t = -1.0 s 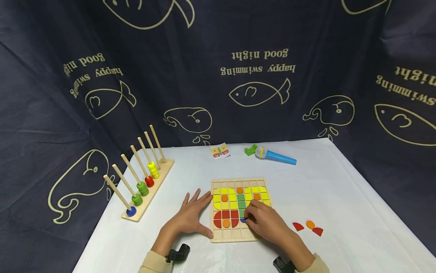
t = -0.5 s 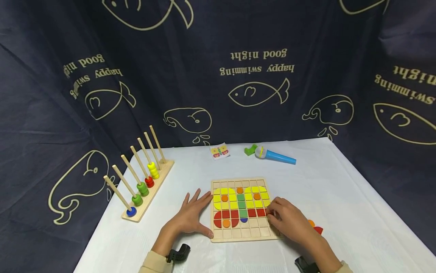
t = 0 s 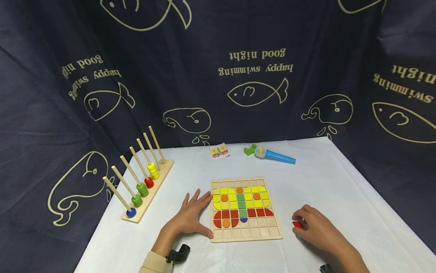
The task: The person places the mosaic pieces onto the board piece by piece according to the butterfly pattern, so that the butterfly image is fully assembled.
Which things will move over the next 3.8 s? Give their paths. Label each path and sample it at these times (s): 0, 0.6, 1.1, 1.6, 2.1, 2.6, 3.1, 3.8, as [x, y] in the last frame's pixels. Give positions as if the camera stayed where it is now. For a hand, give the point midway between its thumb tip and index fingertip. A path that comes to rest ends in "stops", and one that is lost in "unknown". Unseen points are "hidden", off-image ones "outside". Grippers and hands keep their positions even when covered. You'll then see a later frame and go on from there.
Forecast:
red quarter-circle mosaic piece: [298, 224] [295, 221] [288, 218] [267, 218] [254, 221] stops
right hand: [295, 226] [294, 224] [288, 221] [267, 222] [254, 223] [253, 223] [255, 223] [268, 220]

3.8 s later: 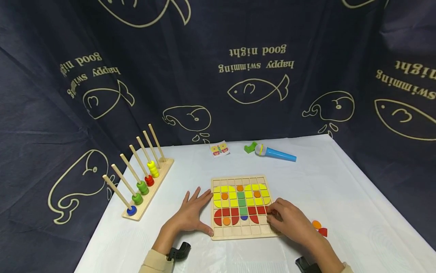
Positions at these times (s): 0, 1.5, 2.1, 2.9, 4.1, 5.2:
orange round mosaic piece: [316, 224] [305, 219] [282, 217] [263, 220] stops
red quarter-circle mosaic piece: [323, 232] [323, 232] [323, 232] [323, 232] [314, 224] [299, 225]
right hand: [268, 218] [303, 222] [280, 219] [262, 222] [309, 225] [299, 228]

